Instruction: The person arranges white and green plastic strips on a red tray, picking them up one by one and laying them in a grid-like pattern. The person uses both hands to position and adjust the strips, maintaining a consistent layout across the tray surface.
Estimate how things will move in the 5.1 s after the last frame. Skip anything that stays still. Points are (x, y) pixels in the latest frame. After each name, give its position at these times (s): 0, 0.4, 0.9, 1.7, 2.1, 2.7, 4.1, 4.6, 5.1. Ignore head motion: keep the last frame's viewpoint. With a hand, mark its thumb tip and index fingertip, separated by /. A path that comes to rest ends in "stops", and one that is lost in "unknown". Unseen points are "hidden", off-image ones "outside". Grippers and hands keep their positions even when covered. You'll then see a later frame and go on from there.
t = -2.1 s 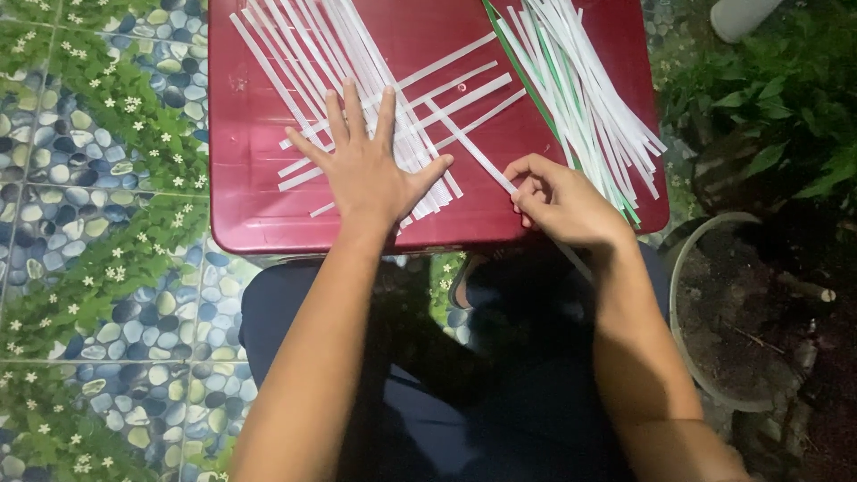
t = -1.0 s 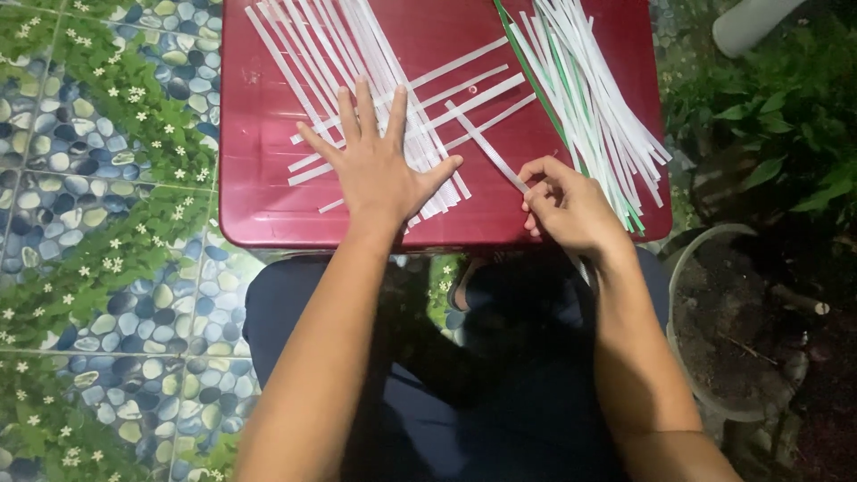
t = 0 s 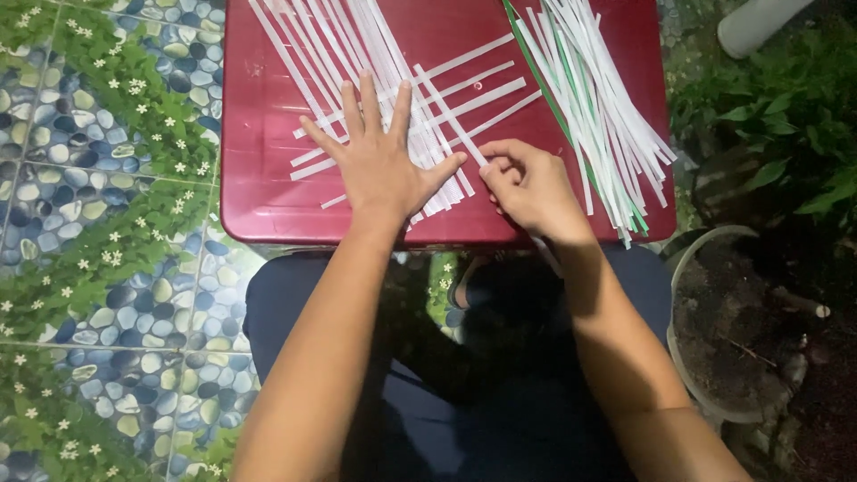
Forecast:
white plastic strip: (487, 170) (486, 172) (474, 162) (470, 163) (479, 179) (491, 198) (616, 192) (573, 192) (552, 177)
right hand: (484, 167)/(478, 155) (508, 203)/(497, 177) (472, 173)/(470, 142) (497, 213)/(495, 196) (508, 232)/(507, 217) (517, 252)/(525, 230) (624, 213)/(619, 197) (621, 233)/(610, 218) (604, 224)/(594, 208)

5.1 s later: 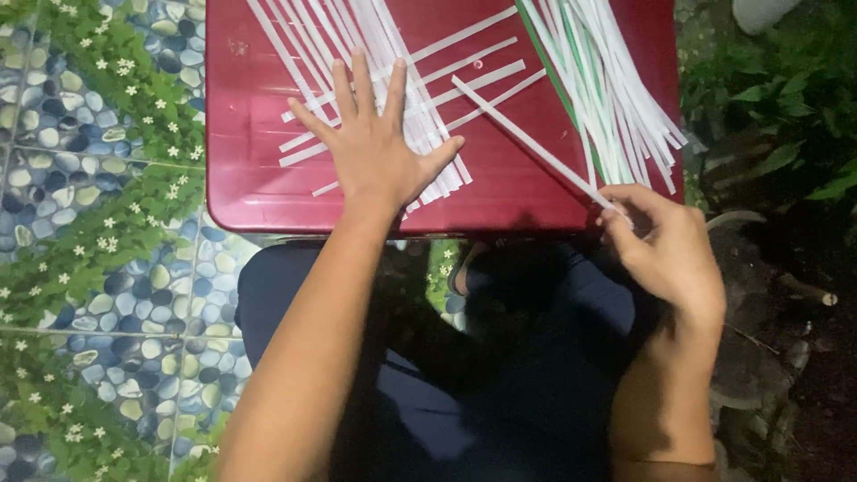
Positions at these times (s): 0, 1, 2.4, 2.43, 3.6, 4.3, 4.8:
white plastic strip: (557, 165) (553, 135) (576, 162) (579, 165) (542, 201) (499, 202) (516, 204)
right hand: (610, 215)/(600, 197) (588, 198)/(579, 188) (599, 202)/(586, 203) (602, 202)/(588, 200) (560, 225)/(540, 199) (481, 158)/(487, 154) (510, 177)/(502, 167)

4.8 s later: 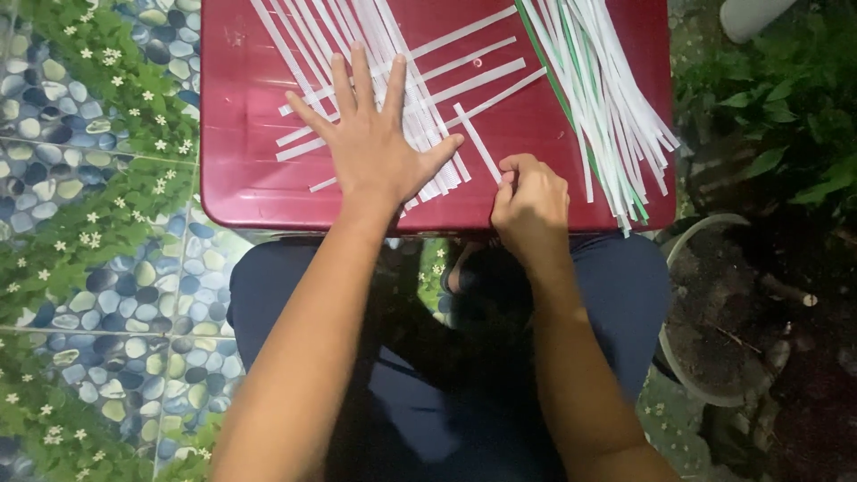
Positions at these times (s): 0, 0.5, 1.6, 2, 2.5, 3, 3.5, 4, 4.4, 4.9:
white plastic strip: (516, 205) (519, 209) (535, 202) (538, 169) (550, 186) (555, 188) (556, 184) (555, 215) (547, 231) (561, 204)
right hand: (510, 178)/(503, 168) (488, 177)/(496, 163) (518, 148)/(515, 146) (522, 112)/(526, 100) (545, 156)/(548, 127) (544, 126)/(532, 129) (535, 136)/(530, 123) (544, 190)/(537, 186) (536, 236)/(536, 219) (559, 180)/(547, 175)

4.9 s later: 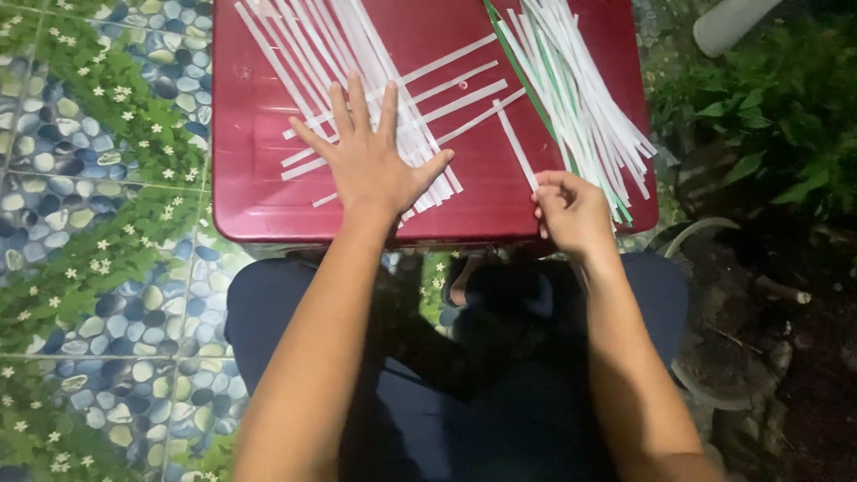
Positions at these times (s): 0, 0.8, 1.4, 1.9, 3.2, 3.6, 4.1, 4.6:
white plastic strip: (546, 210) (516, 175) (509, 171) (503, 171) (499, 146) (477, 138) (455, 144) (412, 102)
right hand: (542, 188)/(531, 184) (513, 156)/(496, 152) (506, 158)/(487, 154) (500, 158)/(481, 157) (493, 128)/(484, 123) (464, 125)/(473, 124) (459, 149)/(455, 134) (460, 168)/(449, 154)

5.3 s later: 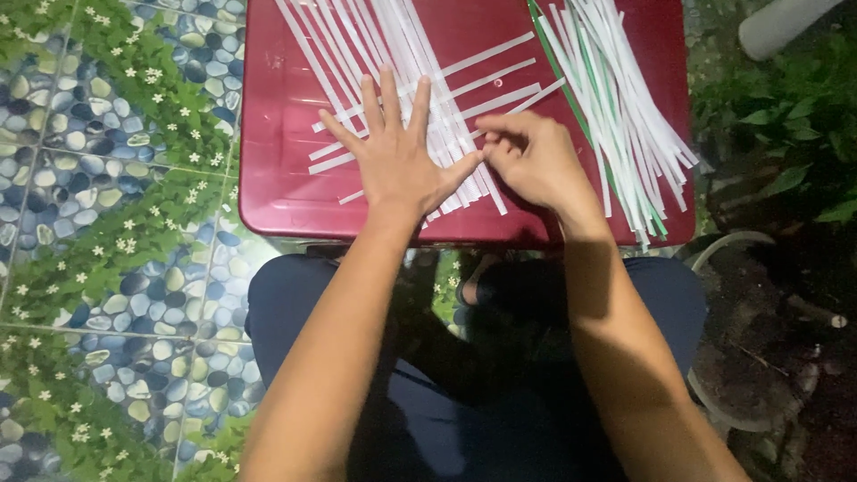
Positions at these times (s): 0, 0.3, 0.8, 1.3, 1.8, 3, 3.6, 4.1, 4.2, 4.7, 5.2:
white plastic strip: (578, 111) (578, 111) (578, 111) (578, 111) (578, 111) (578, 111) (578, 111) (594, 107) (605, 114) (620, 189) (660, 164)
left hand: (487, 152)/(425, 74) (481, 153)/(427, 74) (481, 161)/(432, 72) (492, 159)/(442, 78) stops
right hand: (491, 147)/(477, 125) (476, 112)/(457, 95) (481, 122)/(463, 100) (497, 140)/(482, 95) (574, 138)/(584, 114) (491, 203)/(489, 173) (501, 186)/(506, 155) (610, 133)/(603, 135) (636, 135)/(625, 136) (626, 192)/(617, 186) (656, 156)/(640, 160)

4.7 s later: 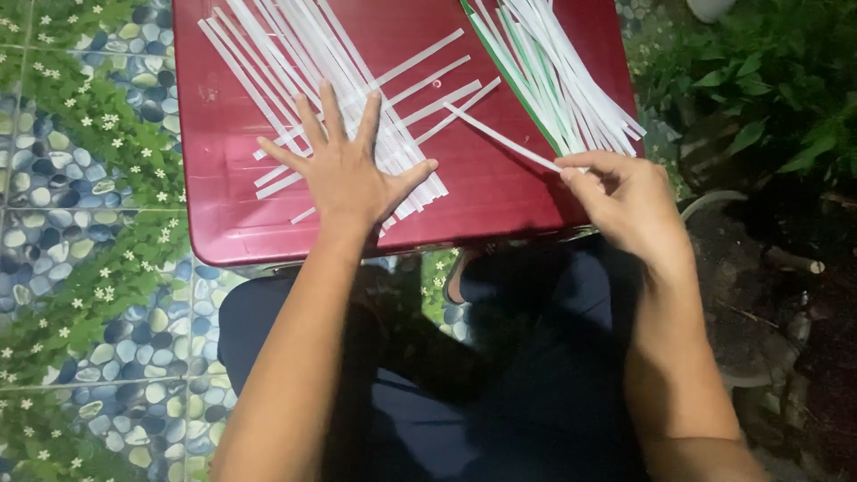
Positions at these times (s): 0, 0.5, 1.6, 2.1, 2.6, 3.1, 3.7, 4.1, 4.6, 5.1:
white plastic strip: (562, 170) (593, 141) (499, 172) (501, 170) (501, 162) (503, 161) (481, 165) (482, 147) (485, 141) (479, 140)
right hand: (566, 173)/(558, 168) (583, 135)/(573, 140) (502, 176)/(492, 168) (484, 160)/(487, 159) (489, 151)/(483, 153) (488, 149)/(483, 150) (465, 154)/(462, 156) (468, 136)/(459, 144) (469, 126)/(467, 137) (465, 127)/(463, 134)

